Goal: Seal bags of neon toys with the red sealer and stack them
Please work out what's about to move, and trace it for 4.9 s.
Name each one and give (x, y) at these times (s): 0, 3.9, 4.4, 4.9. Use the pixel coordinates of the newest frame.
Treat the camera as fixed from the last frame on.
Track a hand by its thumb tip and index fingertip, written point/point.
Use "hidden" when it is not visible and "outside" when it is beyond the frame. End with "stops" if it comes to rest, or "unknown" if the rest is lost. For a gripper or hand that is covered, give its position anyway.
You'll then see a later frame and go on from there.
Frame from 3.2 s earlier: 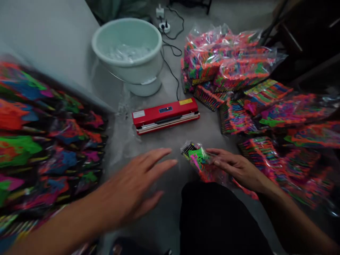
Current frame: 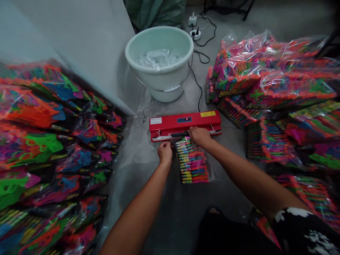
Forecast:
clear bag of neon toys: hidden hidden (291, 237) (297, 244)

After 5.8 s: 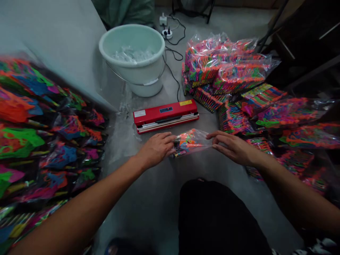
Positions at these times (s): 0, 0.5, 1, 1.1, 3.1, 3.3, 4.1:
clear bag of neon toys: (190, 142) (182, 136) (174, 144) (175, 152) (174, 142) stops
left hand: (175, 152)/(174, 149) (165, 146)/(167, 145) (153, 139)/(151, 138) (154, 137)/(150, 137) unknown
right hand: (215, 147)/(214, 150) (197, 145)/(195, 115) (184, 128)/(186, 133) (182, 130)/(186, 133) (180, 117)/(182, 120) (172, 118)/(174, 120) (171, 121)/(171, 122)

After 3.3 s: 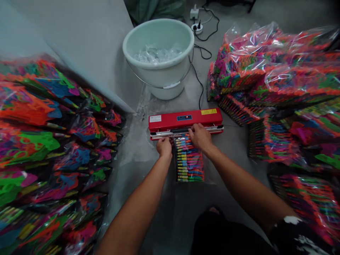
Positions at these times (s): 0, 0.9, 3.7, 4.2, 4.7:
clear bag of neon toys: (190, 159) (190, 160) (205, 179) hidden hidden
clear plastic offcut strip: hidden hidden (139, 119) (143, 88) (152, 88)
right hand: (192, 129)/(193, 131) (190, 132)/(189, 132) (215, 192)/(206, 187) unknown

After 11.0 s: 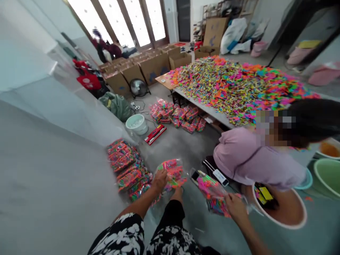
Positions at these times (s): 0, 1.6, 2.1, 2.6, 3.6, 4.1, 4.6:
pair of neon toy bags: (171, 174) (157, 153) (153, 152) (148, 152) stops
clear bag of neon toys: (211, 188) (187, 135) (182, 132) (177, 134) (166, 138) (168, 143) (168, 144)
clear bag of neon toys: (218, 205) (182, 132) (177, 131) (175, 131) (172, 131) stops
left hand: (167, 176)/(168, 177) (150, 153)/(150, 154) unknown
right hand: (226, 194)/(225, 201) (177, 130)/(180, 131) (173, 128)/(177, 129) unknown

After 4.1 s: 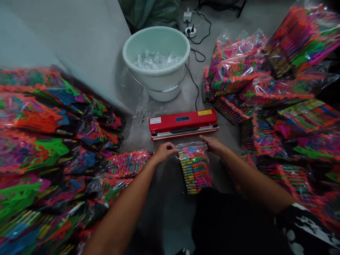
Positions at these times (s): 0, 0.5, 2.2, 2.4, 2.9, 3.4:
clear bag of neon toys: (194, 169) (192, 165) (191, 155) stops
left hand: (179, 151)/(174, 150) (174, 141)/(172, 143) (172, 136)/(174, 138) (169, 138)/(171, 140) (171, 132)/(165, 131) (171, 130)/(167, 131)
right hand: (198, 135)/(204, 142) (197, 138)/(201, 140) (194, 127)/(196, 128) (187, 129)/(190, 130) stops

